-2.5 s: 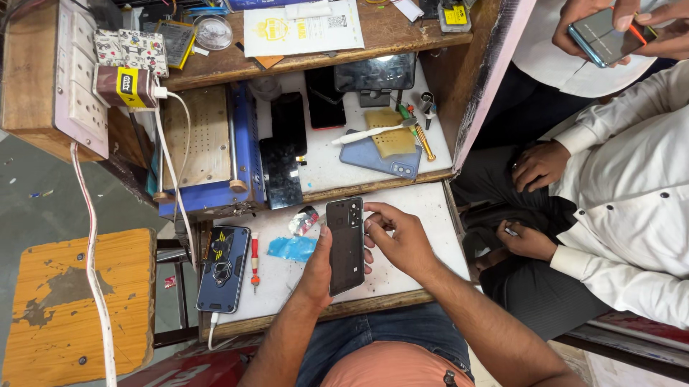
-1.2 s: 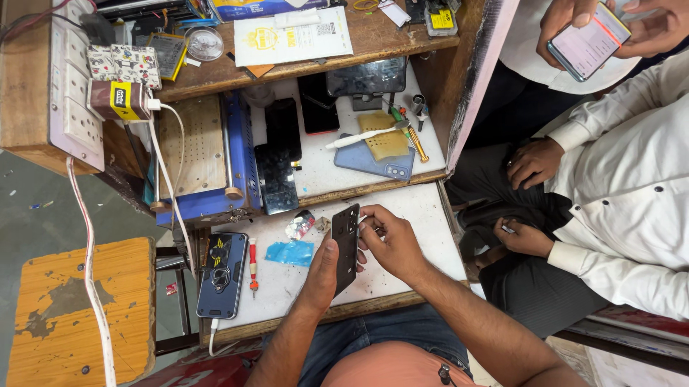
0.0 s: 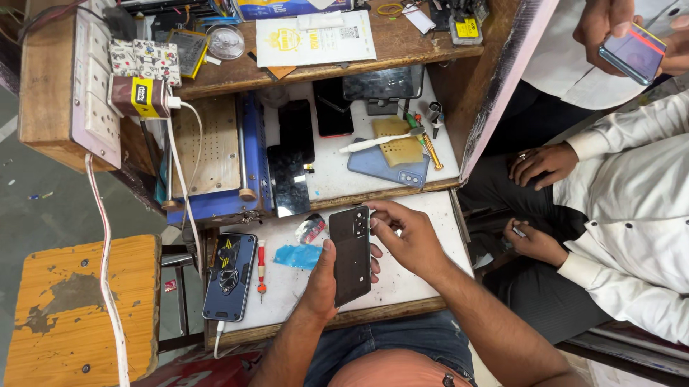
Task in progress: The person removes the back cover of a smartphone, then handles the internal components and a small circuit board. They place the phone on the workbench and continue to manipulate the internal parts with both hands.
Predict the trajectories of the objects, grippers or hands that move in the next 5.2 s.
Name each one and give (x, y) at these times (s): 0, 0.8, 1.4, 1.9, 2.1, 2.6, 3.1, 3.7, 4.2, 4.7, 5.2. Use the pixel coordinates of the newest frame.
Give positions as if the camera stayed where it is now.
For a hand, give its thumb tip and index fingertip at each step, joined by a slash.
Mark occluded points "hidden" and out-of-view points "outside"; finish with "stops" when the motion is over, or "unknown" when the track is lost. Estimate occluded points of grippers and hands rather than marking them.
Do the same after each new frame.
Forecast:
left hand: (323, 239)/(370, 237) (332, 245)/(367, 238) (315, 245)/(355, 247) (310, 240)/(357, 243) (309, 239)/(356, 238) (307, 240)/(355, 238) (309, 239)/(355, 236) stops
right hand: (375, 223)/(368, 203) (375, 226)/(367, 208) (540, 192)/(542, 181) (496, 216)/(485, 215) (535, 204)/(532, 206) (444, 228)/(446, 219) (407, 260)/(404, 249) (401, 268)/(400, 257) (399, 265)/(395, 253) stops

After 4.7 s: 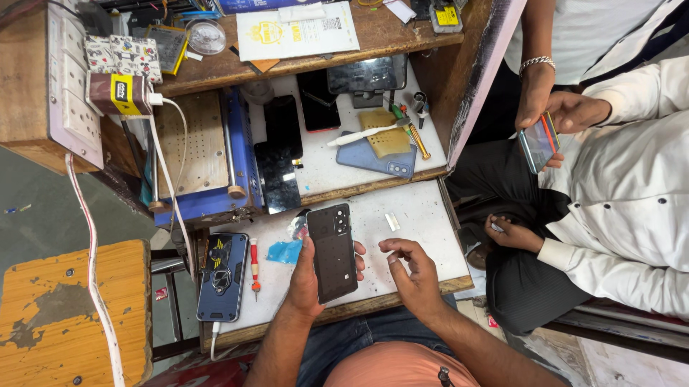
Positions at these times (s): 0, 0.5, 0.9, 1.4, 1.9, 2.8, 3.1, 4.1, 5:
dark smartphone back cover: (333, 253) (331, 252) (330, 252) (329, 251) (329, 251) (331, 250) (329, 252) (328, 251) (313, 241)
left hand: (302, 237)/(349, 233) (302, 235)/(348, 231) (300, 236)/(346, 231) (298, 235)/(345, 229) (298, 235)/(346, 230) (300, 234)/(347, 229) (299, 236)/(345, 230) (297, 235)/(345, 230) (276, 243)/(332, 226)
right hand: (392, 259)/(388, 246) (390, 257)/(385, 244) (390, 258)/(384, 245) (403, 243)/(400, 229) (385, 258)/(380, 242) (381, 255)/(377, 239) (381, 256)/(378, 241) (383, 254)/(380, 239) (360, 264)/(358, 263)

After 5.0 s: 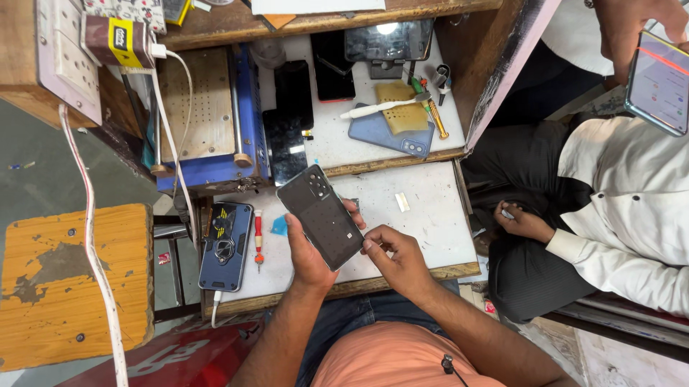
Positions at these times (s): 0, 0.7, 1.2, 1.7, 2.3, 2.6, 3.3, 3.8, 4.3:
dark smartphone back cover: (321, 217) (321, 228) (293, 226) (287, 239) (313, 222) (340, 233) (353, 232) stops
left hand: (282, 216)/(341, 203) (281, 233)/(336, 211) (262, 222)/(306, 205) (259, 233)/(301, 220) (275, 212)/(331, 203) (307, 218)/(360, 215) (331, 222)/(369, 212) stops
right hand: (366, 244)/(364, 243) (357, 263)/(351, 264) (410, 184)/(412, 167) (412, 153)/(418, 136) (482, 177)/(480, 163) (365, 205)/(361, 185) (376, 198)/(369, 197) (374, 199)/(369, 193) (371, 199)/(366, 192)

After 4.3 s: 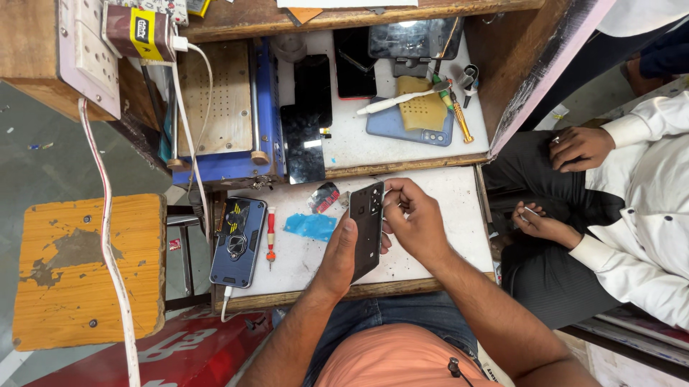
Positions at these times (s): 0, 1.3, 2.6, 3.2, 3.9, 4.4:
dark smartphone back cover: (365, 231) (355, 223) (321, 206) (328, 201) stops
left hand: (347, 220)/(382, 207) (324, 213)/(370, 203) (282, 211)/(336, 182) (287, 207)/(340, 178) (290, 212)/(340, 177) (286, 213)/(340, 182)
right hand: (387, 198)/(382, 190) (376, 218)/(371, 219) (384, 221)/(403, 186) (370, 244)/(360, 242) (368, 248)/(362, 245) (376, 234)/(370, 237)

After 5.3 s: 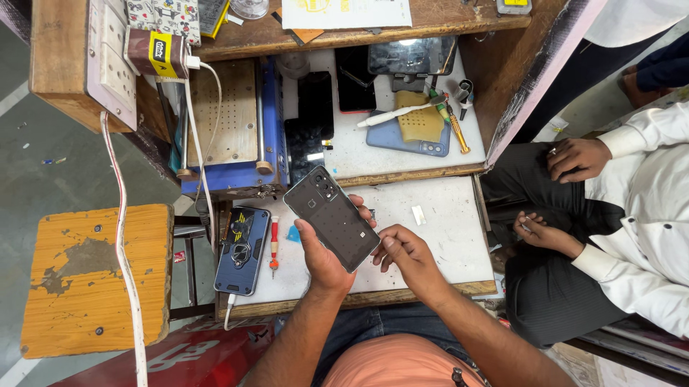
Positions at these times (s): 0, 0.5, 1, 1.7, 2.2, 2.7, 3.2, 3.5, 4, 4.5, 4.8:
dark smartphone back cover: (333, 217) (335, 217) (336, 215) (325, 220) (328, 239) (279, 241) (285, 252) (292, 248) (300, 251) (310, 251) (328, 238)
left hand: (293, 222)/(344, 195) (297, 220)/(350, 197) (298, 217)/(349, 194) (287, 222)/(335, 194) (296, 241)/(344, 218) (244, 249)/(287, 215) (251, 258)/(294, 228) (258, 252)/(301, 224) (266, 248)/(310, 228) (277, 246)/(321, 230) (315, 227)/(338, 214)
right hand: (386, 241)/(374, 245) (379, 249)/(372, 258) (387, 240)/(380, 251) (404, 223)/(399, 228) (390, 243)/(384, 235) (426, 168)/(433, 150) (490, 140)/(480, 145) (590, 143)/(594, 135) (642, 110)/outside (677, 48)/outside outside

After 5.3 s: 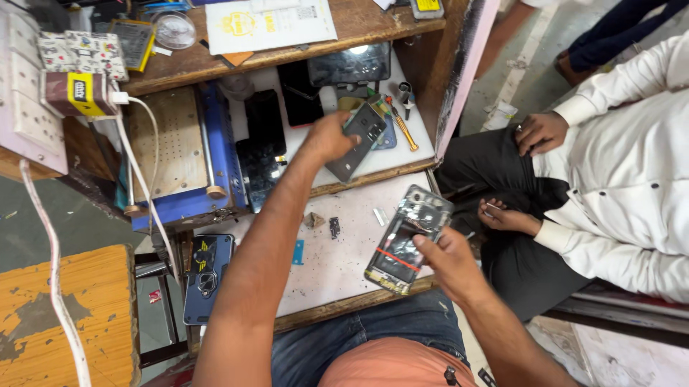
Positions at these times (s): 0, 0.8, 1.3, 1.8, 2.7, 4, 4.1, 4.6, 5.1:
smartphone with exposed internals: (409, 240) (350, 267) (350, 271) (352, 256) (385, 230) (391, 218) (390, 217) (388, 225) (407, 212)
red rubber band: (398, 260) (359, 283) (358, 287) (354, 274) (388, 250) (249, 260) stops
left hand: (363, 140)/(351, 111) (341, 228)/(352, 224) (344, 231)/(352, 228) (340, 263)/(346, 251) (373, 255)/(372, 251) (323, 256)/(322, 247) (353, 262)/(352, 252) (366, 269)/(365, 264) (353, 273)/(366, 259)
right hand: (418, 240)/(411, 235) (349, 257)/(338, 255) (348, 259)/(339, 257) (357, 250)/(350, 250) (388, 216)/(362, 212) (400, 203)/(381, 189) (396, 202)/(375, 191) (393, 208)/(368, 204) (415, 193)/(394, 184)

